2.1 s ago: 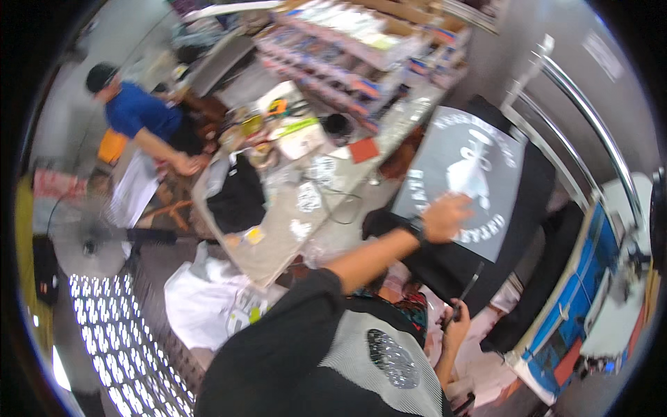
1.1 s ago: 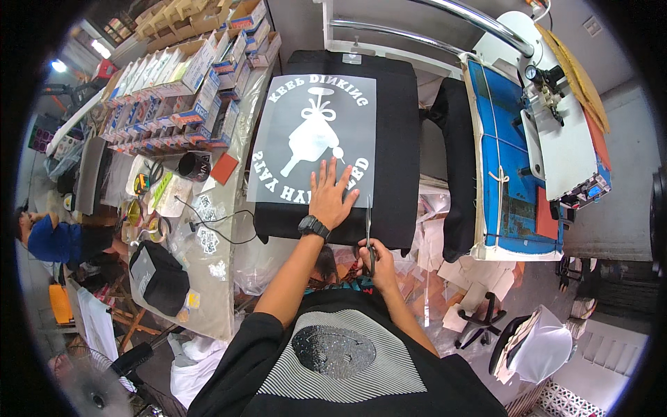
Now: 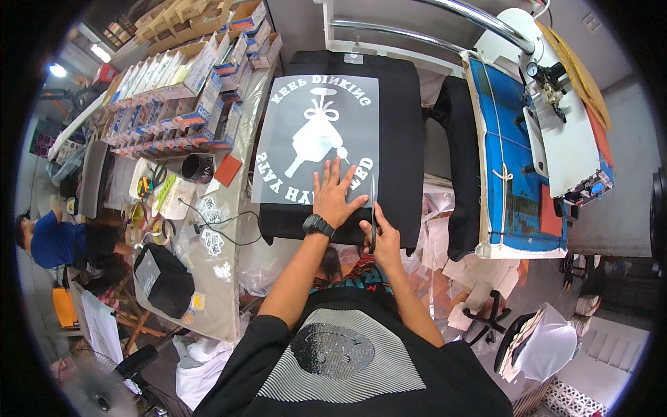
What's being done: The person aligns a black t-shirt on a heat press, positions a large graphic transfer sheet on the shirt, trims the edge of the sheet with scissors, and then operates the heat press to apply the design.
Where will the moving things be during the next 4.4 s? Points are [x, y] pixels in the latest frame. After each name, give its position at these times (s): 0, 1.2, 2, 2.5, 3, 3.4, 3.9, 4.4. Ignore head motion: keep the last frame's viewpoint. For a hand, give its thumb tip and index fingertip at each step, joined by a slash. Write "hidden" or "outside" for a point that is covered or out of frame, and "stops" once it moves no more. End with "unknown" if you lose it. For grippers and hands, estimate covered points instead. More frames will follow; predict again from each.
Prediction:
black-handled scissors: [373, 217] [375, 147] [373, 131] [306, 232] [200, 268] stops
large graphic transfer sheet: [318, 138] [319, 138] [318, 139] [318, 139] [316, 141] [335, 231] [373, 224] [323, 178]
thin strip of transfer film: hidden [376, 184] [384, 112] [394, 232] hidden hidden hidden hidden
left hand: [364, 198]/[353, 166] [365, 201]/[354, 169] [367, 204]/[354, 172] [317, 239]/[322, 229] [208, 266]/[188, 269] [273, 274]/[265, 239] [322, 213]/[325, 212] [284, 136]/[288, 132]
right hand: [361, 223]/[374, 204] [363, 144]/[373, 136] [381, 143]/[383, 123] [320, 256]/[318, 244] [363, 216]/[359, 194] [386, 282]/[371, 275] [438, 188]/[423, 185] [378, 201]/[381, 211]

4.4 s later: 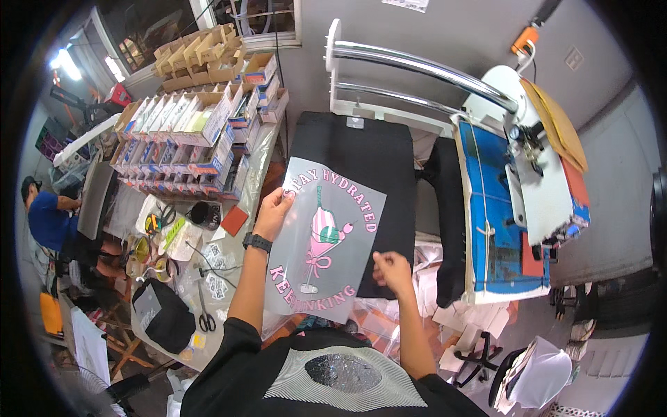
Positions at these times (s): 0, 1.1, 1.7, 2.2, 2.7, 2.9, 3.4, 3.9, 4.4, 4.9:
large graphic transfer sheet: [324, 236] [348, 212] [349, 198] stops
black t-shirt: [349, 196] [349, 196] [349, 196] [349, 196] [349, 196] [346, 205] [346, 205] [347, 200] [350, 211] [351, 206]
left hand: [293, 197]/[296, 193] [289, 258]/[276, 237] [290, 253]/[279, 240] [288, 250]/[278, 238] [254, 251]/[267, 257] [257, 273]/[267, 277] [241, 277]/[246, 277] [252, 258]/[254, 258] [271, 165]/[294, 168] [261, 145]/[253, 138]
right hand: [374, 258]/[376, 267] [388, 273]/[389, 278] [391, 265]/[389, 271] [393, 260]/[391, 266] [419, 268]/[407, 275] [416, 283]/[406, 284] [424, 295]/[420, 296] [418, 281]/[417, 283] [433, 180]/[423, 186] [438, 176]/[432, 176]

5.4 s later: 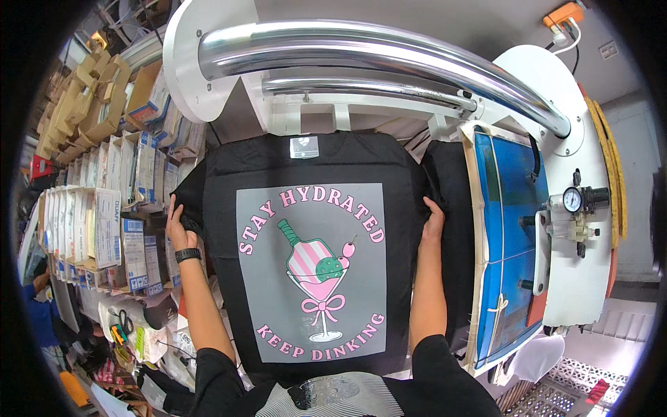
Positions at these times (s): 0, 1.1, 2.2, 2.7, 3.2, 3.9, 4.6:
left hand: [182, 204]/[176, 191] [200, 211]/[194, 205] [244, 361]/[250, 357] [264, 347]/[262, 340] [269, 342]/[266, 336] [268, 342]/[266, 336] unknown
right hand: [426, 198]/[424, 192] [431, 210]/[446, 204] [413, 335]/[405, 335] [378, 339]/[380, 332] stops

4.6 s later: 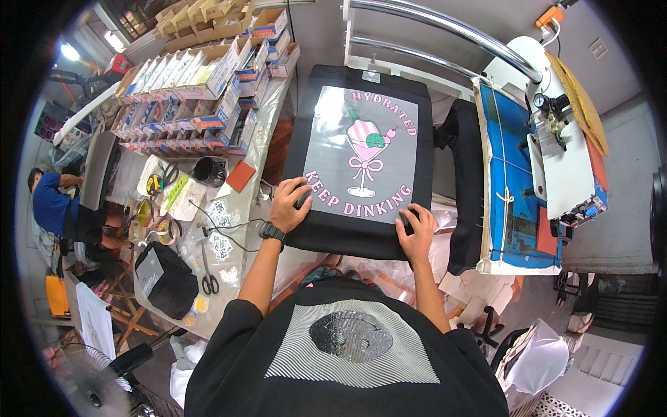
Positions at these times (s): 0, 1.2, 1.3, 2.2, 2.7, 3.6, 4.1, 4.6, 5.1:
right hand: [399, 222]/[404, 213] [434, 250]/[424, 246] [439, 252]/[429, 247] [436, 264]/[432, 265] [436, 236]/[434, 235] [448, 151]/[441, 156] [445, 148]/[439, 155] [465, 152]/[453, 156] [467, 151]/[456, 155]

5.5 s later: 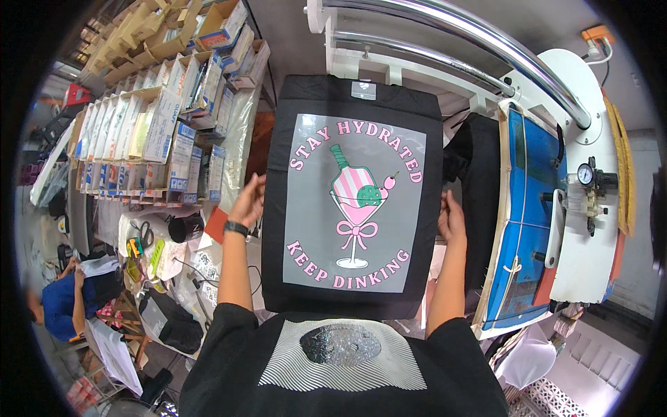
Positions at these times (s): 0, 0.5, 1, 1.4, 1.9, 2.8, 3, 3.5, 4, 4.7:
black t-shirt: [354, 201] [351, 197] [353, 197] [352, 219] [352, 219] [352, 219] [352, 219] [352, 198] [350, 208] [352, 202]
left hand: [255, 174]/[270, 177] [256, 282]/[267, 277] [244, 284]/[248, 284] [291, 274]/[289, 265] [293, 271]/[292, 263] [291, 270]/[291, 262] [290, 270]/[290, 262] [261, 266]/[270, 266] [238, 284]/[243, 283] [293, 318]/[291, 318]
right hand: [450, 192]/[439, 192] [426, 286]/[414, 282] [432, 294]/[431, 293] [394, 283]/[399, 276] [394, 283]/[399, 274] [394, 283]/[398, 274] [394, 284]/[399, 274] [421, 277]/[411, 276] [433, 297]/[429, 298] [488, 328]/[483, 324]

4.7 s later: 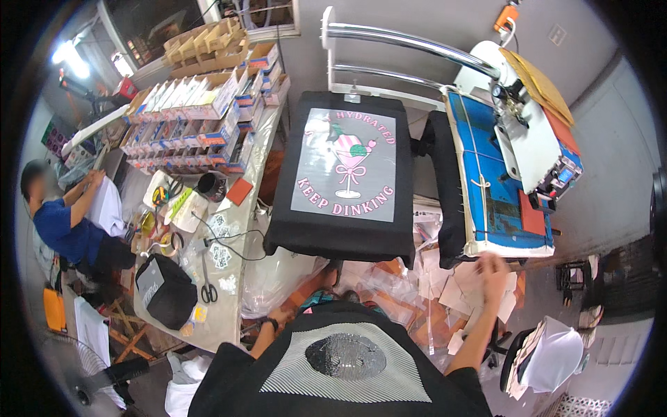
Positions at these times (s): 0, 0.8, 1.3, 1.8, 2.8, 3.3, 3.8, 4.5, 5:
left hand: [290, 311]/[288, 314] [282, 217]/[283, 212] [298, 195]/[298, 184] [298, 196]/[299, 185] [297, 195]/[298, 186] [297, 195]/[298, 185] [297, 195]/[297, 184] [297, 195]/[297, 184] [267, 218]/[276, 223]
right hand: [486, 255]/[480, 256] [398, 217]/[397, 208] [389, 208]/[392, 195] [388, 208]/[389, 197] [389, 207]/[391, 195] [388, 208]/[390, 198] [387, 209]/[389, 198] [387, 209]/[390, 198] [410, 234]/[401, 239]

